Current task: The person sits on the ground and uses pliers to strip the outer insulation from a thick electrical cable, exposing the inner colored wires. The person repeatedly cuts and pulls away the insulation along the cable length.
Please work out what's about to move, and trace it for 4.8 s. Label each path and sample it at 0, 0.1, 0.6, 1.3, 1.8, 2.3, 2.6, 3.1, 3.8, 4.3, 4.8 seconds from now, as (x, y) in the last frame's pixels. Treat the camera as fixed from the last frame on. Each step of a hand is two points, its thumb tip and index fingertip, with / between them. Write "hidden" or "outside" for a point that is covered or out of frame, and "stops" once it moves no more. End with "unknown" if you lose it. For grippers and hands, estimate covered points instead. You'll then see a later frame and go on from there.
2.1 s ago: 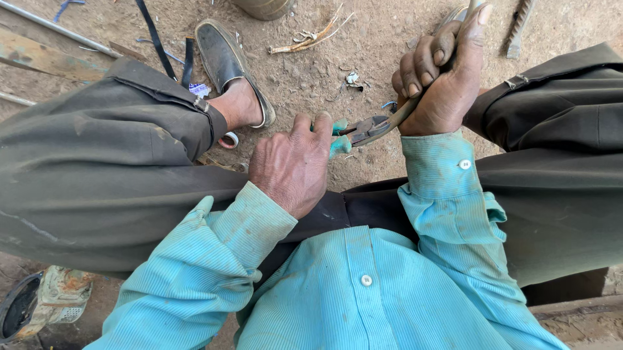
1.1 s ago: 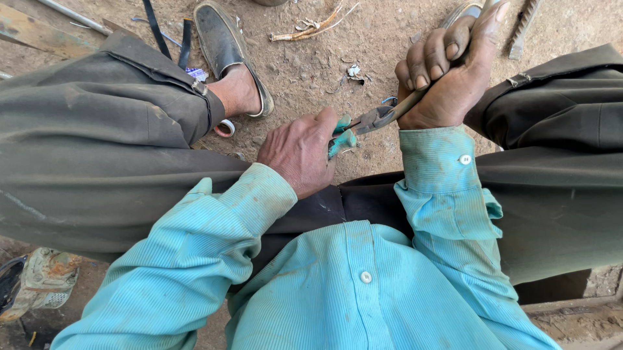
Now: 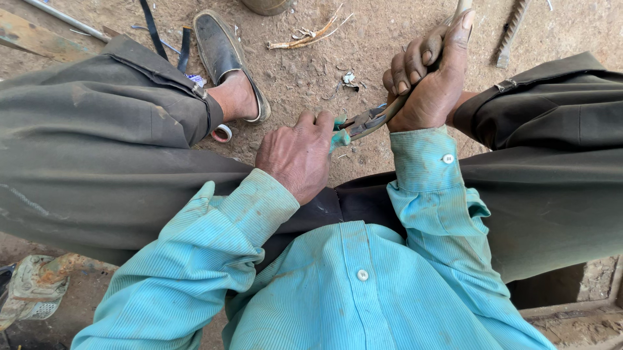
pliers with green handles: (343, 130) (344, 129) (342, 128) (343, 133) (345, 128) (345, 129) (344, 128) (344, 128) (341, 128) (334, 120) (333, 105)
thick grey electrical cable: (424, 78) (424, 76) (425, 72) (422, 73) (419, 72) (417, 72) (418, 70) (420, 72) (419, 69) (412, 73) (411, 65)
left hand: (322, 150)/(317, 127) (321, 150)/(317, 130) (335, 146)/(321, 130) (318, 149)/(318, 134) (318, 155)/(318, 126) (321, 145)/(320, 128) (321, 148)/(321, 128) (343, 145)/(331, 132) (341, 150)/(320, 133) (319, 137)/(306, 121) (312, 108)/(308, 98)
right hand: (474, 26)/(433, 60) (475, 25)/(431, 63) (477, 22)/(432, 62) (460, 15)/(430, 50) (456, 19)/(426, 50) (453, 18)/(423, 51) (458, 16)/(426, 48) (461, 18)/(427, 47) (459, 19)/(428, 43) (444, 19)/(418, 49) (446, 7)/(419, 38)

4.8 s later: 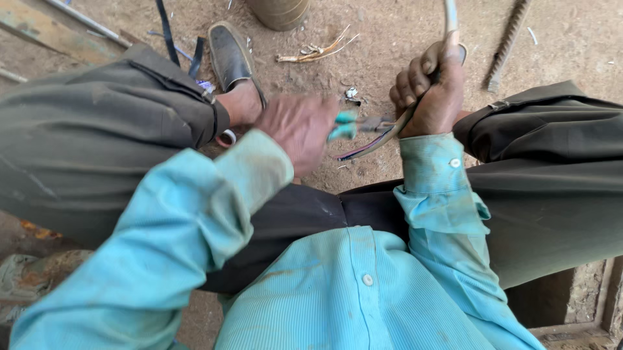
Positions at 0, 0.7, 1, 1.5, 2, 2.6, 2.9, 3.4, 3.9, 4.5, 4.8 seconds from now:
pliers with green handles: (347, 124) (352, 144) (352, 144) (354, 144) (352, 145) (349, 143) (340, 135) (340, 140) (342, 148) (347, 147) (348, 147)
thick grey electrical cable: (422, 93) (419, 93) (416, 92) (424, 91) (421, 92) (420, 94) (406, 94) (405, 96) (406, 91) stops
left hand: (326, 125)/(323, 116) (327, 169)/(326, 138) (328, 167)/(325, 144) (329, 168)/(328, 146) (329, 165)/(327, 147) (348, 159)/(336, 146) (330, 147)/(327, 132) (322, 142)/(319, 132) (320, 172)/(321, 144) (324, 175)/(321, 147) (326, 173)/(322, 149)
right hand: (458, 45)/(431, 70) (452, 46)/(425, 72) (450, 47)/(425, 73) (463, 51)/(432, 74) (457, 53)/(429, 73) (460, 46)/(425, 63) (427, 46)/(407, 76) (431, 42)/(411, 73) (431, 38)/(408, 68) stops

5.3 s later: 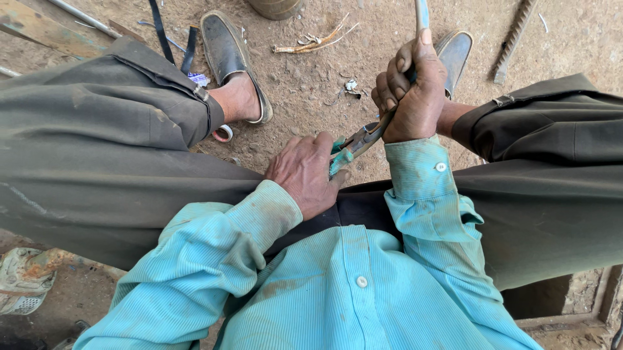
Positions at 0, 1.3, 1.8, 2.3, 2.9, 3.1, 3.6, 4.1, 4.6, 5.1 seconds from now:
pliers with green handles: (343, 150) (354, 141) (345, 147) (327, 164) (344, 156) (345, 156) (347, 157) (349, 156) (355, 119) (367, 115)
thick grey electrical cable: (404, 89) (428, 101) (423, 101) (416, 96) (408, 94) (405, 93) (407, 94) (415, 94) (409, 99) (429, 106)
left hand: (338, 176)/(321, 152) (337, 154)/(332, 129) (326, 171)/(323, 141) (310, 186)/(299, 162) (321, 183)/(313, 156) (323, 186)/(317, 155) (325, 184)/(318, 161) (362, 173)/(339, 156) (329, 108)/(324, 100) (340, 114)/(359, 69)
right hand: (434, 36)/(408, 66) (456, 43)/(443, 80) (455, 44)/(428, 77) (450, 41)/(421, 70) (436, 40)/(410, 74) (432, 40)/(407, 73) (434, 40)/(409, 74) (464, 40)/(425, 71) (436, 48)/(418, 84) (449, 52)/(439, 88)

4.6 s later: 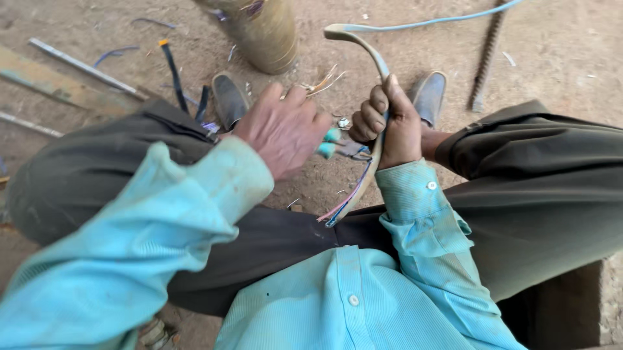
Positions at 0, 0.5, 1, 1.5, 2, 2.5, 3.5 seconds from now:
pliers with green handles: (329, 143) (337, 139) (372, 125) (354, 149) (366, 184) (416, 38) (282, 142)
thick grey electrical cable: (385, 119) (400, 123) (395, 135) (392, 132) (411, 120) (387, 147) (426, 61)
left hand: (313, 136)/(307, 129) (323, 139)/(332, 100) (347, 109)/(382, 80) (337, 149)/(329, 140) (376, 224)/(376, 197) (414, 63)/(401, 63) (365, 149)/(351, 113)
right hand: (400, 74)/(389, 106) (411, 75)/(405, 107) (402, 81)/(399, 110) (399, 80)/(396, 110) (430, 72)/(417, 105) (403, 78)/(388, 109) (458, 29)/(433, 60)

